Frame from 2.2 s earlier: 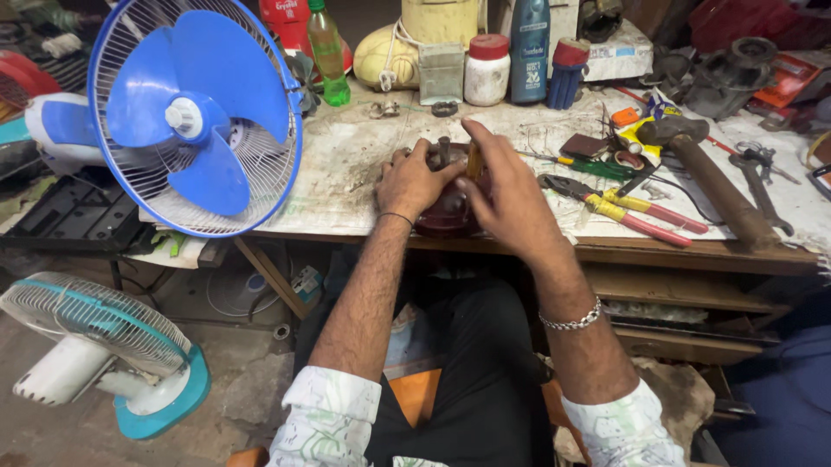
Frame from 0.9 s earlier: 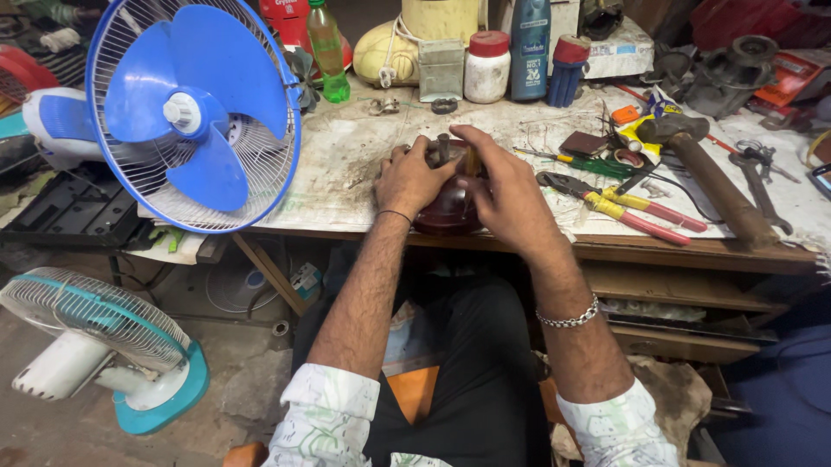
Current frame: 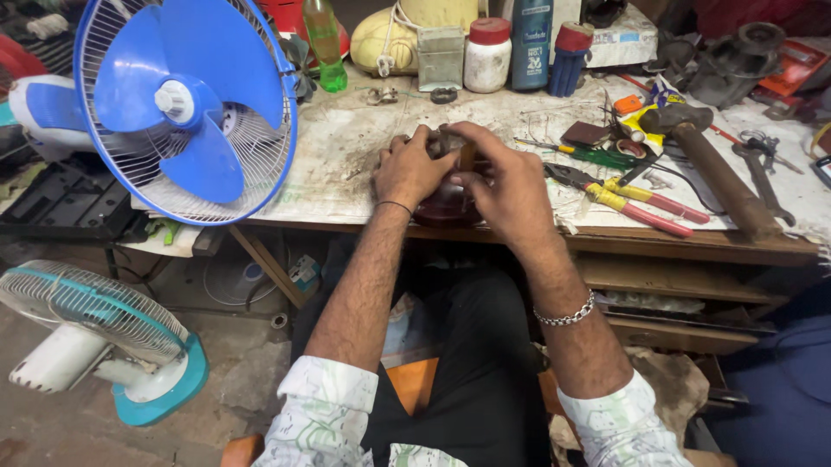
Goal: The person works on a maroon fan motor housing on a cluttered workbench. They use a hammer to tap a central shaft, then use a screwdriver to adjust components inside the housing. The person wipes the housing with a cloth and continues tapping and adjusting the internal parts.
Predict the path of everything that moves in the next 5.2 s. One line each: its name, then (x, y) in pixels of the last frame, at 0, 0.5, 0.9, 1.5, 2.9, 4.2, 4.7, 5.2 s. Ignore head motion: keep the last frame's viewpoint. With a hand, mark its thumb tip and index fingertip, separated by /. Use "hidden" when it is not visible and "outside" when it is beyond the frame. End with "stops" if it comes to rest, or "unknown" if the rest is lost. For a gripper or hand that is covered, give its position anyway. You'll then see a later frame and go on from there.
amber-handled screwdriver: (466, 160) (475, 159) (470, 161) (472, 160) (488, 159) (477, 153) (522, 129) (550, 124)
left hand: (460, 158)/(430, 135) (464, 160)/(428, 139) (463, 159)/(428, 134) (464, 157)/(424, 134) (448, 148)/(450, 136) (460, 153)/(433, 137) (456, 158)/(416, 143) (455, 170)/(405, 169)
right hand: (459, 177)/(454, 126) (461, 175)/(469, 119) (459, 175)/(458, 123) (459, 179)/(461, 119) (477, 180)/(483, 113) (466, 174)/(472, 104) (502, 151)/(520, 82) (537, 133)/(572, 65)

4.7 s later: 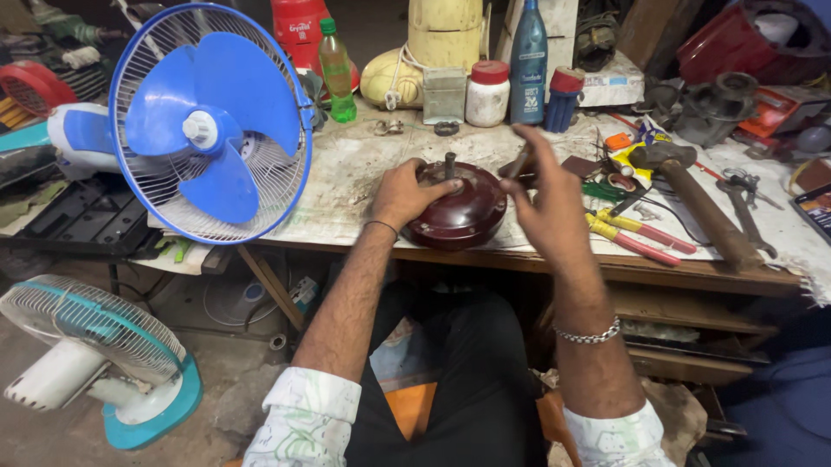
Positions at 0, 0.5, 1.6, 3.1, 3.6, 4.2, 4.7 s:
amber-handled screwdriver: (517, 166) (542, 162) (548, 158) (559, 157) stops
left hand: (458, 188)/(422, 174) (457, 199)/(412, 196) (365, 190)/(370, 182) (424, 225)/(424, 220) (423, 225)/(421, 224) (424, 226)/(423, 221) (429, 226)/(426, 218)
right hand: (500, 184)/(516, 127) (531, 169)/(560, 113) (537, 168)/(562, 112) (546, 168)/(576, 111) (544, 167)/(573, 112) stops

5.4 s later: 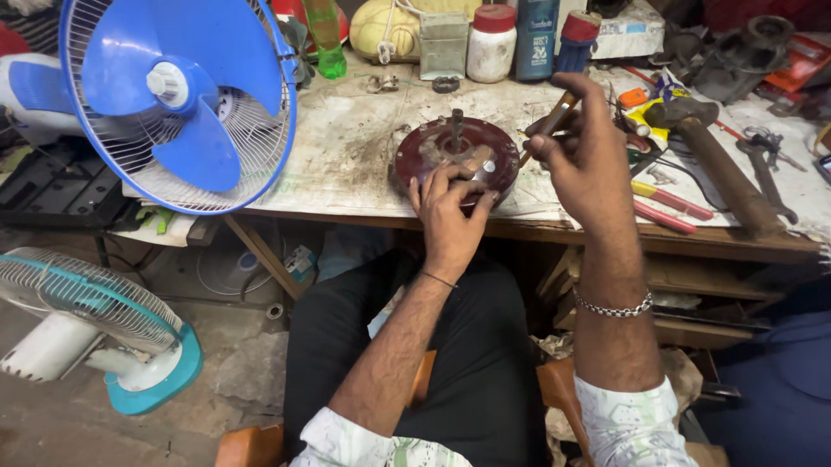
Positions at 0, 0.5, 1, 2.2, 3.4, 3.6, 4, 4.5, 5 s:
amber-handled screwdriver: (547, 126) (511, 137) (505, 146) (500, 147) (502, 152) (490, 152) (491, 141) (512, 134) (510, 151)
left hand: (493, 198)/(483, 191) (489, 199)/(482, 189) (495, 201)/(488, 189) (495, 212)/(481, 185) (489, 222)/(476, 182) (491, 221)/(477, 183) (478, 224)/(466, 185) (486, 206)/(483, 187) (490, 207)/(490, 194)
right hand: (533, 140)/(559, 77) (506, 147)/(515, 92) (491, 161)/(496, 101) (489, 160)/(484, 98) (500, 168)/(488, 101) (482, 170)/(479, 108) (478, 156)/(490, 97) (496, 153)/(513, 88) (507, 169)/(494, 110)

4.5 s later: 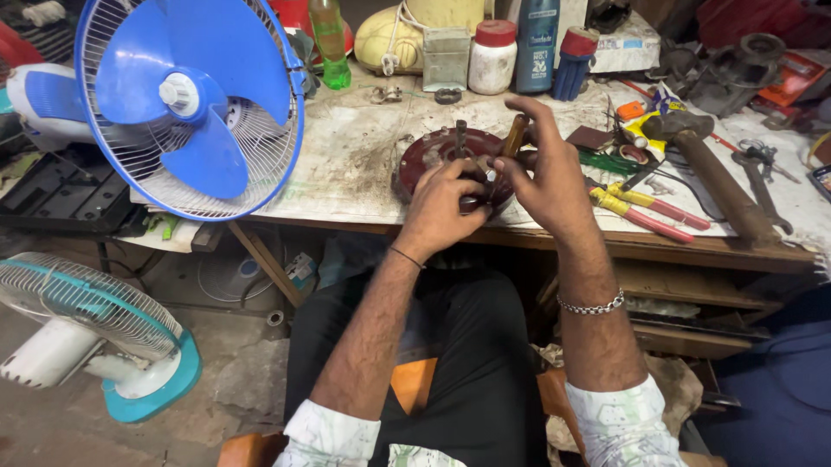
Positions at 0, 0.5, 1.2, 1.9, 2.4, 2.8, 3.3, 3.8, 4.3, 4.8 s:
amber-handled screwdriver: (512, 145) (512, 161) (515, 160) (518, 157) (516, 159) (501, 163) (513, 167) (517, 163) stops
right hand: (496, 163)/(512, 102) (507, 178)/(495, 122) (494, 174)/(500, 111) (515, 175)/(503, 114) (503, 174)/(503, 112) (489, 181)/(485, 124) (491, 177)/(498, 126) (501, 178)/(503, 118) (505, 178)/(503, 123) (495, 175)/(507, 121)

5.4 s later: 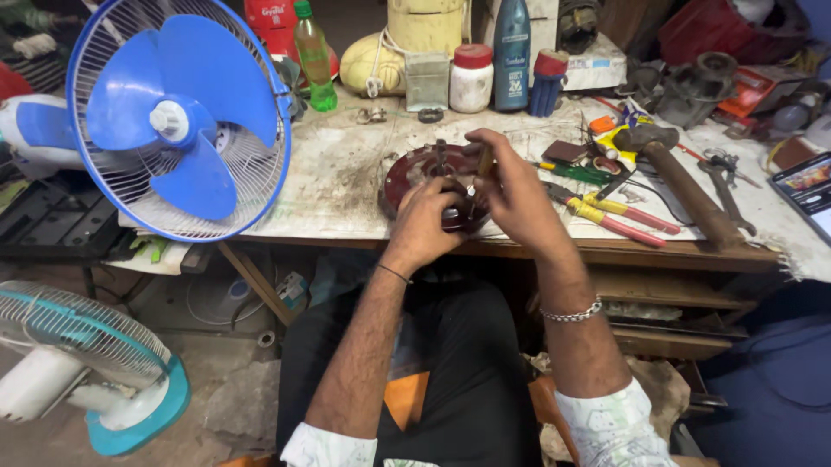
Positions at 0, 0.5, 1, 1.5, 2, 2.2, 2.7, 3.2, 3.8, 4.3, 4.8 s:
maroon fan motor housing: (439, 188) (437, 188) (429, 185) (418, 185) (417, 187) (422, 183) (433, 175) (438, 176) (430, 176) (429, 179) (432, 184)
amber-handled screwdriver: (483, 167) (474, 169) (549, 171) (539, 177) stops
green-handled screwdriver: (571, 173) (571, 173) (571, 173) (544, 168) (531, 131) (540, 117) (496, 124) (494, 126) (462, 119) (455, 125) (460, 129)
left hand: (464, 235)/(462, 205) (470, 226)/(463, 205) (460, 216)/(454, 206) (446, 216)/(446, 209) (442, 220)/(443, 211) (445, 216)/(445, 196) (458, 211)/(461, 197) (465, 212)/(463, 201) (458, 210)/(456, 199) (456, 213)/(455, 201) (459, 220)/(458, 207)
right hand: (474, 182)/(468, 133) (464, 183)/(471, 140) (560, 170)/(570, 163) (568, 171)/(552, 154) (531, 140)/(542, 123) (529, 123)/(567, 92) (497, 132)/(531, 84) (480, 146)/(516, 88) (467, 133)/(466, 72) (456, 136)/(458, 73) (454, 141)/(455, 86)

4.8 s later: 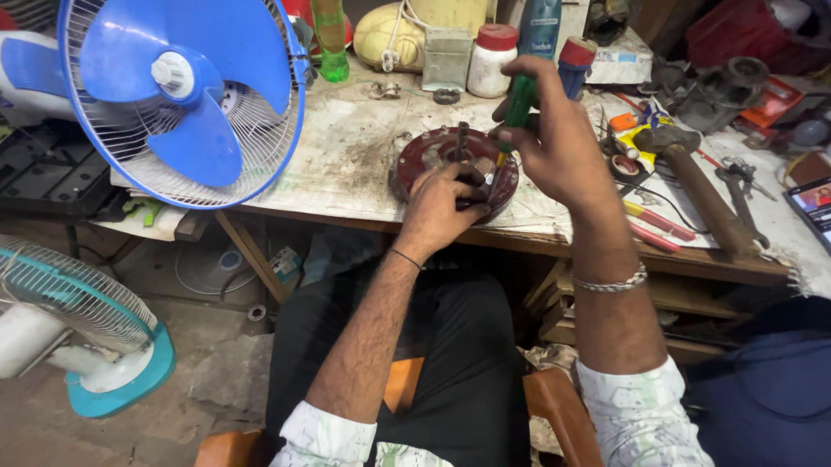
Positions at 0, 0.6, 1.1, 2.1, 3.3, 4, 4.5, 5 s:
maroon fan motor housing: (457, 173) (457, 176) (448, 179) (452, 176) (449, 159) (443, 151) (440, 158) (437, 152)
green-handled screwdriver: (513, 117) (519, 121) (502, 129) (510, 127) (486, 124) (496, 113) (504, 105) (500, 92)
left hand: (482, 213)/(482, 200) (481, 228)/(481, 195) (472, 230)/(472, 201) (478, 235)/(473, 189) (482, 205)/(467, 167) (483, 186)/(466, 152) (475, 195)/(473, 183) (470, 187)/(468, 180)
right hand: (494, 129)/(506, 68) (503, 144)/(527, 82) (479, 138)/(506, 77) (527, 59)/(520, 103) (510, 56)/(492, 90) (538, 57)/(517, 93) (520, 46)/(518, 95) (516, 36)/(513, 90)

